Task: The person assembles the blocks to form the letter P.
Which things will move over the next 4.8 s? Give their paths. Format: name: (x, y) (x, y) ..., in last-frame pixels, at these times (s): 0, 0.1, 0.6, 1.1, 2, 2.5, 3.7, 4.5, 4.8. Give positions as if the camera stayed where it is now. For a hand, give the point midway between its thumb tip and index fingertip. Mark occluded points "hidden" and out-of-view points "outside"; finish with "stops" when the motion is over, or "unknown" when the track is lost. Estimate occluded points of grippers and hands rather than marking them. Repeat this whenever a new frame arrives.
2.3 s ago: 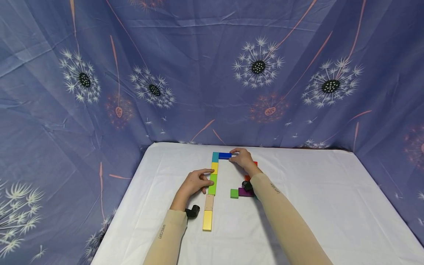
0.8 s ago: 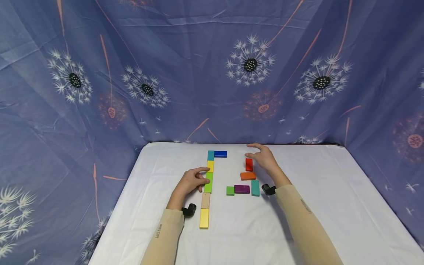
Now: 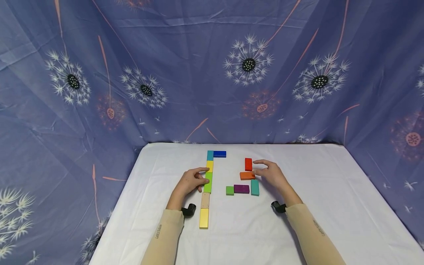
orange rectangular block: (247, 176) (247, 176) (247, 176) (247, 176) (247, 176) (247, 175) (245, 164) (240, 155) (237, 153)
right hand: (254, 167) (254, 169) (256, 173) (254, 176) (253, 177) (254, 177) (252, 165) (246, 156) (244, 155)

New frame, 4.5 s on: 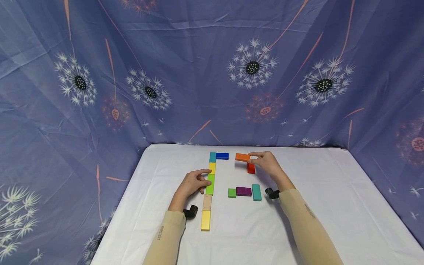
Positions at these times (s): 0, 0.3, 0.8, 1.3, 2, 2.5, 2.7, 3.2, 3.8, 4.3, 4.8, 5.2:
right hand: (249, 159) (246, 157) (244, 156) (243, 156) (242, 157) (241, 157) (241, 157) (241, 157) (246, 154) (252, 161) (253, 168) (252, 169)

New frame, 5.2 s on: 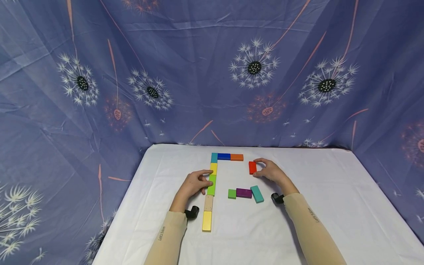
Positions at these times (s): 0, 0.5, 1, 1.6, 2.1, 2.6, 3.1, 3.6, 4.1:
red rectangular block: (252, 168) (251, 164) (249, 162) stops
right hand: (254, 169) (253, 165) (251, 162) (249, 162) (248, 162) (248, 162) (249, 162) (250, 160) (247, 167)

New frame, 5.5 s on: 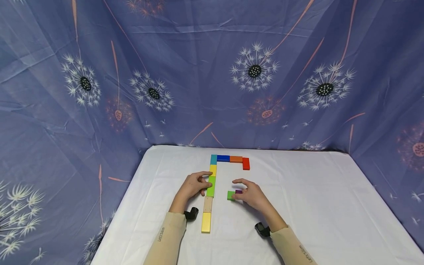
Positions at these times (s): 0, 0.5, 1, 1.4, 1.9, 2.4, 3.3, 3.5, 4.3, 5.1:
small green cube: (231, 195) (231, 195) (231, 195) (231, 194) (233, 186) (229, 178) (223, 176) (221, 177) stops
right hand: (232, 192) (232, 197) (232, 199) (232, 197) (235, 188) (230, 180) (223, 178) (222, 178) (220, 179) (223, 174)

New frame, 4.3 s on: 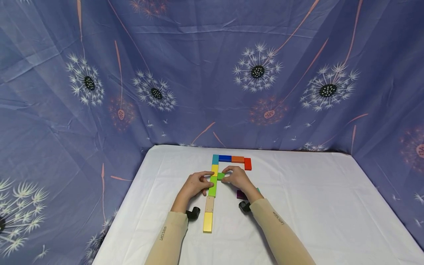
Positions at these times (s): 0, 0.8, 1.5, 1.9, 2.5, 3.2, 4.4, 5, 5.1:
right hand: (222, 179) (225, 174) (235, 176) (242, 178) (247, 185) (249, 193) (250, 200) stops

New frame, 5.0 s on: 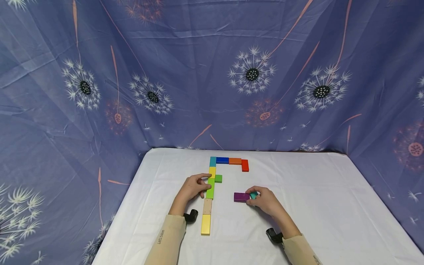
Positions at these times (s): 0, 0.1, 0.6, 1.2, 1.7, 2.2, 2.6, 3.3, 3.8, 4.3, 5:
purple rectangular block: (242, 197) (242, 197) (241, 194) (240, 188) (237, 183) (235, 181) (233, 180) (230, 179) stops
right hand: (247, 201) (247, 200) (247, 197) (245, 191) (242, 185) (240, 183) (238, 182) (235, 181) (234, 181) (233, 180) (240, 176)

